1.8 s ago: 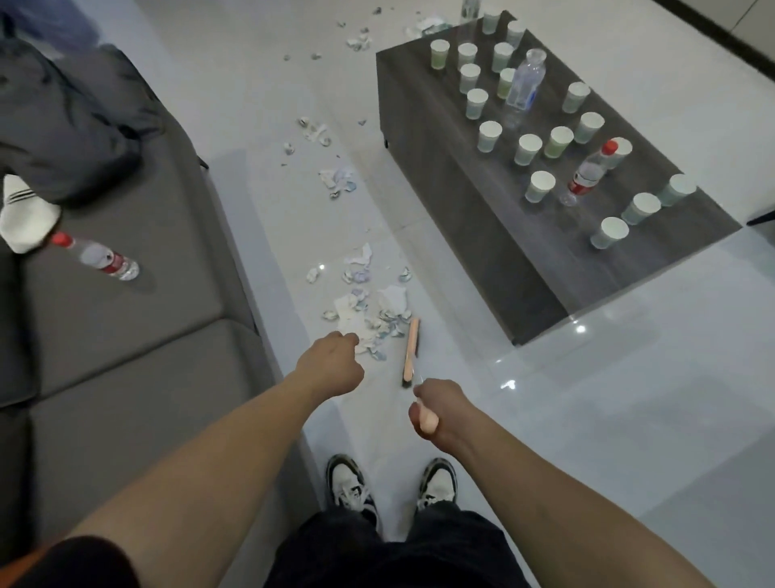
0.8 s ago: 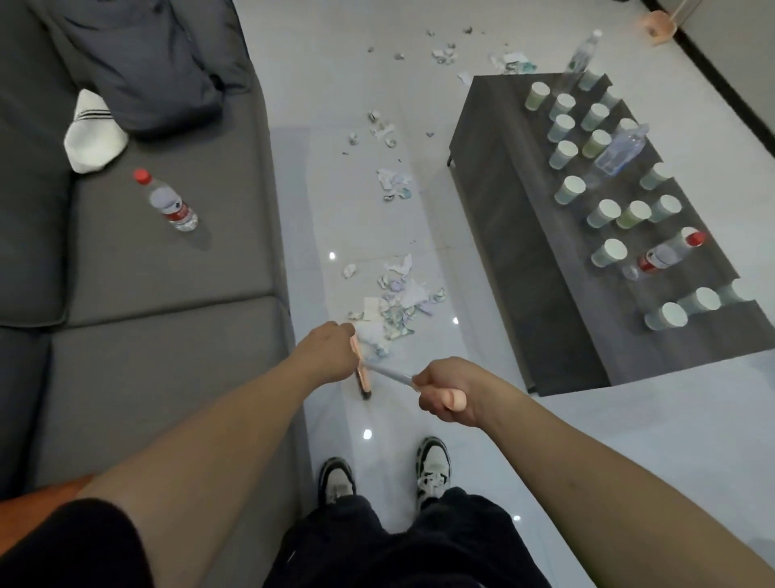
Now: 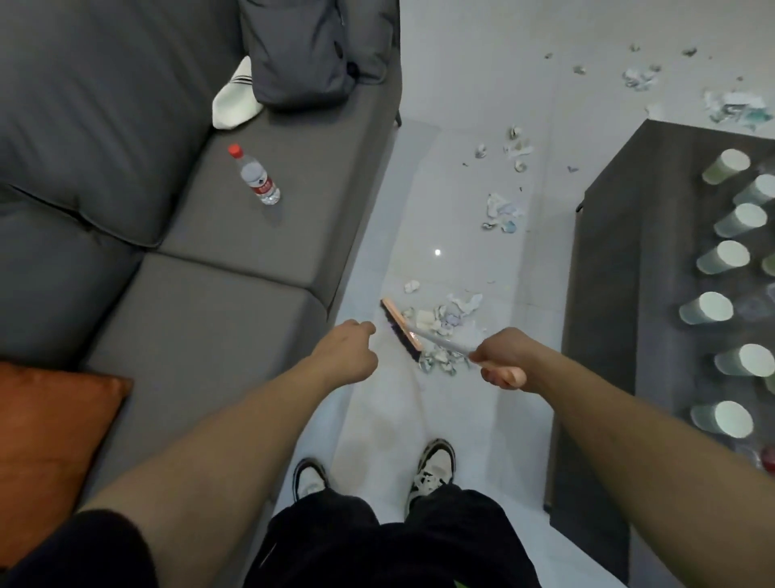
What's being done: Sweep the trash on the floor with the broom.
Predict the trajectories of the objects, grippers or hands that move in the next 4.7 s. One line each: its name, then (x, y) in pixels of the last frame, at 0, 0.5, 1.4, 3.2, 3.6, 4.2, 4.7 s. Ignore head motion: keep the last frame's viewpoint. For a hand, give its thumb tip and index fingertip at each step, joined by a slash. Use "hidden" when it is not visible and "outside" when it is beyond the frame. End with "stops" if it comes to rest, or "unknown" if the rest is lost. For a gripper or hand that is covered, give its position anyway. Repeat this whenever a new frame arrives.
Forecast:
peach broom: (446, 343) (410, 294) (360, 243) (410, 302) (432, 234) (472, 269) (494, 220)
pile of crumpled paper scraps: (443, 331) (442, 303) (451, 324) (451, 324) (469, 280) (518, 177) (528, 181)
left hand: (362, 351)/(369, 322) (362, 279)/(374, 258) (320, 230)/(330, 224) (458, 216)/(475, 225) (457, 190)/(474, 196) (477, 173)/(489, 179) (495, 170)/(507, 174)
right hand: (478, 358)/(479, 362) (419, 314)/(421, 312) (366, 258)/(361, 255) (390, 296)/(392, 288) (411, 226)/(416, 222) (448, 268)/(447, 260) (470, 219)/(473, 214)

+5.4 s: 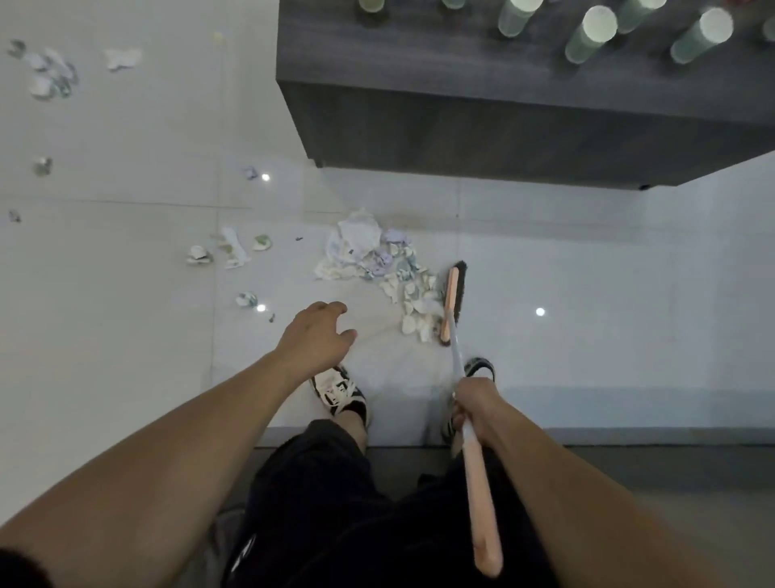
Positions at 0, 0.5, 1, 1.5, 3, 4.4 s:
peach broom: (458, 363) (322, 363) (404, 270) (328, 240) (351, 434) outside
pile of crumpled paper scraps: (385, 267) (262, 262) (228, 225) (246, 177) (244, 272) outside
left hand: (352, 327)/(342, 303) (260, 354)/(257, 330) (260, 302)/(253, 279) (257, 249)/(247, 232) (295, 358)/(311, 335) outside
right hand: (465, 398)/(453, 397) (335, 386)/(330, 387) (419, 304)/(409, 307) (346, 265)/(342, 260) (321, 462)/(319, 453) outside

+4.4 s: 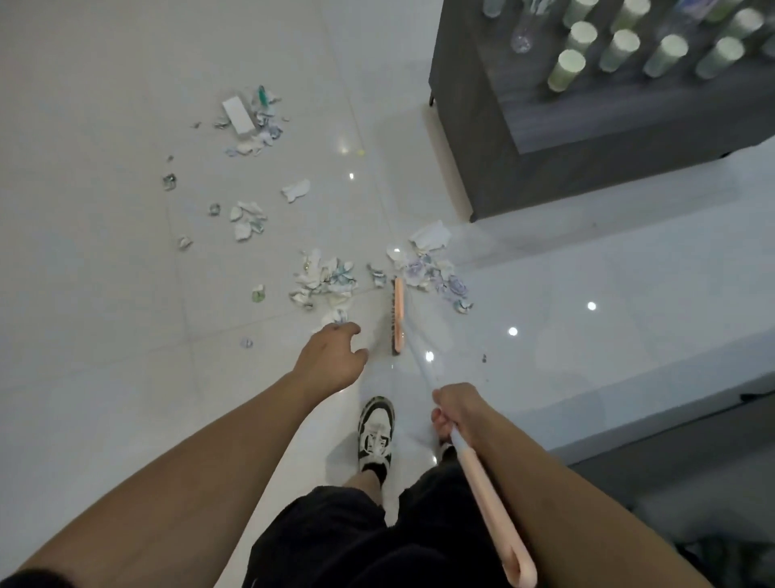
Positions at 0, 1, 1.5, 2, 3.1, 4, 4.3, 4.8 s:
peach broom: (427, 375) (450, 256) (475, 201) (379, 242) (233, 297) (262, 265) (257, 207) (250, 160)
pile of crumpled paper scraps: (357, 276) (382, 192) (363, 187) (301, 213) (154, 231) (200, 208) (201, 188) (202, 141)
left hand: (364, 347)/(355, 326) (407, 229)/(394, 221) (388, 213)/(373, 207) (328, 258)/(315, 251) (164, 337)/(160, 326) (207, 315)/(196, 323) (196, 270)/(182, 277) (191, 211)/(177, 218)
right hand: (438, 405)/(434, 406) (463, 275)/(461, 273) (472, 228)/(472, 221) (395, 249)/(398, 243) (250, 308)/(243, 307) (277, 260)/(277, 254) (279, 198)/(277, 193) (271, 160)/(266, 152)

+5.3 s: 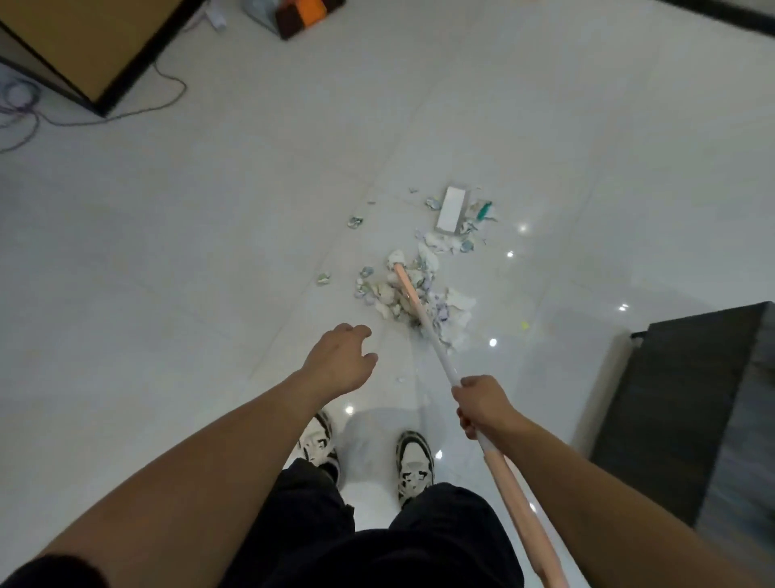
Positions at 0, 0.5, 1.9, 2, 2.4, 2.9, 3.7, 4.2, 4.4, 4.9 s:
peach broom: (447, 365) (451, 365) (543, 302) (542, 293) (543, 190) (496, 197) (377, 178) (357, 202) (375, 211) (360, 257)
pile of crumpled paper scraps: (414, 295) (425, 300) (425, 300) (425, 300) (425, 300) (445, 215) (353, 193) (351, 225) (361, 228) (401, 222)
small white box: (452, 209) (452, 209) (452, 209) (452, 209) (452, 209) (422, 223) (392, 233) (392, 238) stops
left hand: (374, 351)/(366, 327) (391, 297)/(398, 281) (453, 237)/(454, 227) (465, 236)/(464, 225) (457, 215)/(453, 205) (417, 215)/(411, 207) (289, 175)/(283, 171) (254, 205)/(248, 201) (266, 217)/(257, 212) (311, 274)/(297, 266)
right hand: (463, 400)/(464, 401) (444, 394)/(438, 393) (535, 320)/(534, 318) (538, 311)/(536, 310) (543, 208)/(541, 206) (510, 221)/(508, 218) (400, 194)/(387, 195) (382, 213)/(379, 215) (402, 213)/(398, 223) (375, 262)/(374, 267)

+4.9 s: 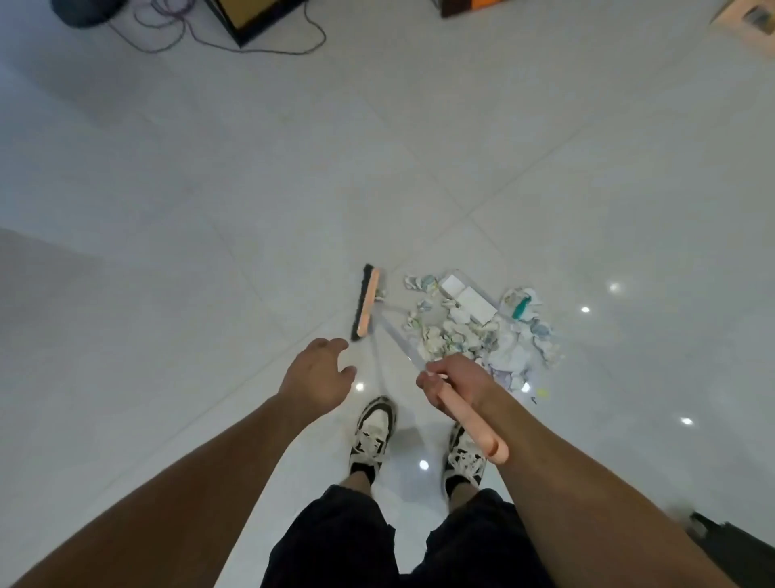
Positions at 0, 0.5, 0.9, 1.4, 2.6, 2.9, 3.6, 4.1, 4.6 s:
peach broom: (414, 356) (470, 415) (635, 484) outside outside outside outside outside outside
pile of crumpled paper scraps: (478, 337) (494, 367) (474, 338) stops
left hand: (351, 363)/(342, 339) (446, 336)/(446, 307) (598, 385)/(599, 349) outside outside outside outside outside outside
right hand: (427, 372)/(425, 374) (488, 458)/(480, 447) (635, 530)/(626, 521) outside outside outside outside outside outside

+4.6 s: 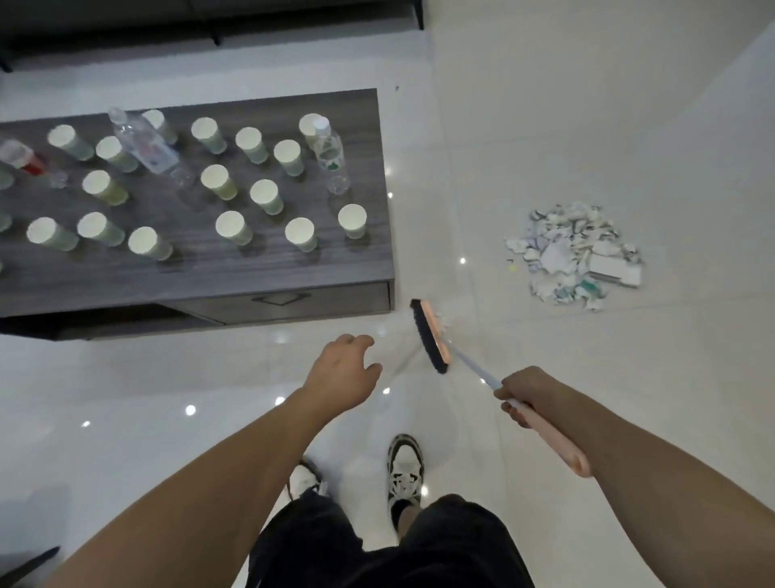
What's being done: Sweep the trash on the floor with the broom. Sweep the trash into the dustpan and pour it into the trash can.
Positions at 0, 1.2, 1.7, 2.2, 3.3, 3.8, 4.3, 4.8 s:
peach broom: (483, 375) (637, 269) outside outside outside outside outside outside
pile of crumpled paper scraps: (572, 253) (659, 176) (572, 253) stops
left hand: (376, 360)/(367, 336) (562, 208)/(555, 199) outside outside outside outside outside outside
right hand: (502, 402)/(506, 402) (640, 293)/(637, 295) outside outside outside outside outside outside

